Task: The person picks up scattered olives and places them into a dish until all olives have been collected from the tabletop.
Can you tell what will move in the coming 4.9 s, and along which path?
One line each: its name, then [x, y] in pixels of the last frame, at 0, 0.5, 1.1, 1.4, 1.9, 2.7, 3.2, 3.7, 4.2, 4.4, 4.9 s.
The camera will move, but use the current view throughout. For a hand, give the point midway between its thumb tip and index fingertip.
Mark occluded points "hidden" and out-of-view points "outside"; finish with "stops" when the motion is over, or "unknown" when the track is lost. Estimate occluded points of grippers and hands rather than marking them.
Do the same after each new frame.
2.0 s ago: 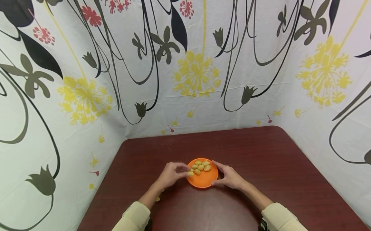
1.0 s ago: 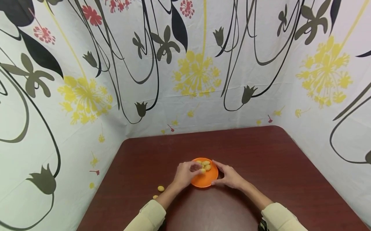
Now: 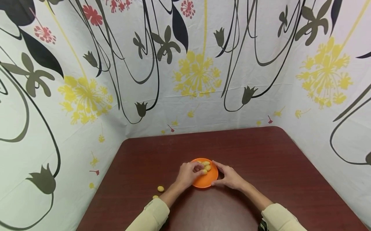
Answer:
left hand: [208, 170] [209, 170] [203, 165] [195, 161] [184, 165] [172, 176] [166, 184] stops

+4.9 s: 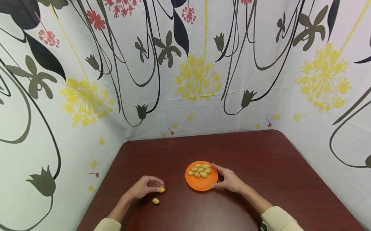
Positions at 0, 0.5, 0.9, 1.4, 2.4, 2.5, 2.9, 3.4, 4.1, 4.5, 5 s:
yellow-green olive: [162, 190] [171, 178] [181, 174] [188, 176] [192, 176] stops
left hand: [165, 187] [174, 176] [185, 172] [192, 173] [195, 175] [195, 175] [186, 172] [172, 182] [161, 194] [160, 196] [161, 200]

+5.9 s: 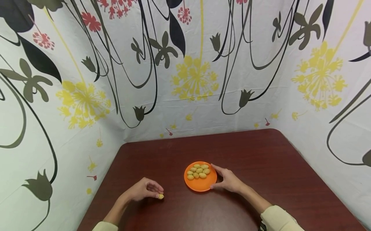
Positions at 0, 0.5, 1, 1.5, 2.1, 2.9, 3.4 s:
yellow-green olive: [161, 196] [170, 187] [186, 179] [197, 178] stops
left hand: [164, 194] [174, 185] [189, 177] [202, 177] [205, 177] [205, 177] unknown

